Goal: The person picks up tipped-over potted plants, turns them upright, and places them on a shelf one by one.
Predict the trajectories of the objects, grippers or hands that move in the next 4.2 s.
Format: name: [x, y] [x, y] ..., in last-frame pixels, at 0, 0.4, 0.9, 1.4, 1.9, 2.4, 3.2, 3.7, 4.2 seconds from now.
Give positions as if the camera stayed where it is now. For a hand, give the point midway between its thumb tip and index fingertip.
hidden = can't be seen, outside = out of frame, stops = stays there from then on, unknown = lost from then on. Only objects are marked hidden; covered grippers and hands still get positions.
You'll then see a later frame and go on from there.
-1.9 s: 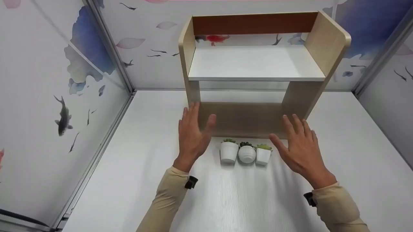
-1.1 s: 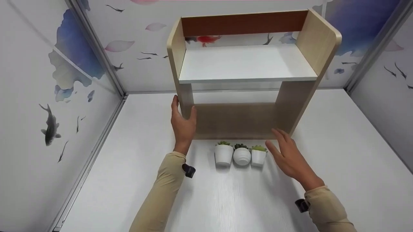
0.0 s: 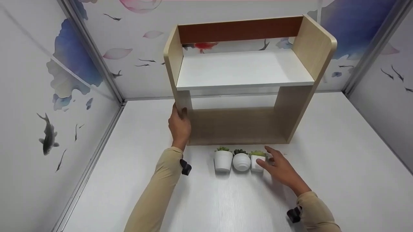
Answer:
yellow-green succulent in square white pot: [257, 162] [257, 162] [258, 162] [261, 161] [263, 162] [264, 163] [264, 167] stops
right hand: [263, 153] [261, 154] [260, 157] [263, 157] [266, 157] [266, 161] [268, 170] [266, 170] [263, 166]

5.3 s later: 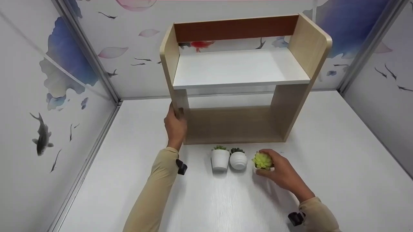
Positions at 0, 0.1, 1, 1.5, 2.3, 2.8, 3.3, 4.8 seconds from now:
yellow-green succulent in square white pot: [262, 163] [263, 162] [271, 143] [276, 129] [289, 90] [299, 56] [297, 41] [282, 65]
right hand: [260, 162] [260, 162] [268, 143] [273, 128] [291, 91] [297, 57] [298, 39] [290, 49]

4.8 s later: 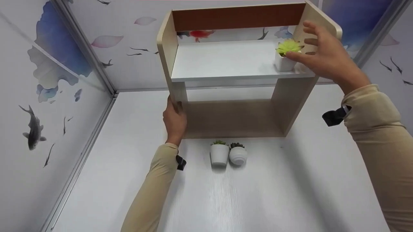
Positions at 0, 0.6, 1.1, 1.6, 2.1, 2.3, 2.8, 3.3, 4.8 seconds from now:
right hand: [297, 39] [295, 26] [283, 55] [271, 85] [256, 111] [251, 121] [244, 139] [239, 146] [247, 154]

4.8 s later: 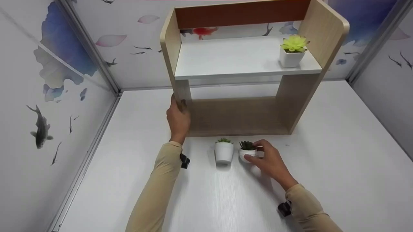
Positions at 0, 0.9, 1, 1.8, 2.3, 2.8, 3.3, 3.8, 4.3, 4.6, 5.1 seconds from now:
dark green succulent in round ribbed white pot: [247, 152] [249, 160] [249, 161] [250, 160] [250, 155] [252, 136] [255, 119] [264, 88] [268, 46] [268, 25] [258, 38]
right hand: [251, 152] [255, 165] [255, 165] [251, 160] [251, 156] [253, 138] [257, 120] [265, 90] [267, 49] [267, 27] [258, 38]

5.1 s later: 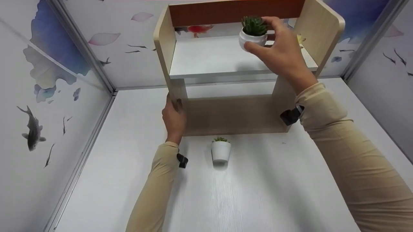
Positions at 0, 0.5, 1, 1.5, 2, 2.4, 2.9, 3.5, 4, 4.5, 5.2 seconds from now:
dark green succulent in round ribbed white pot: [253, 35] [246, 52] stops
right hand: [254, 35] [247, 52] [246, 52] [255, 36] [247, 52] [239, 82] [229, 107] [225, 132] [224, 142] [222, 144] [223, 149]

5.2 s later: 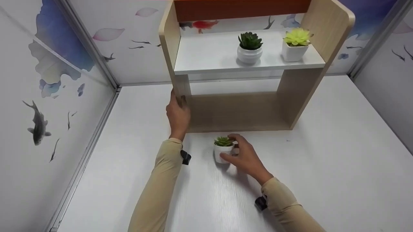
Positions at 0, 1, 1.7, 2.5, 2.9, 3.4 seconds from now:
green succulent in tapered white pot: [223, 150] [223, 156] [220, 142] [216, 103] [215, 77] [204, 22]
right hand: [227, 146] [226, 155] [220, 143] [217, 104] [216, 79] [206, 25]

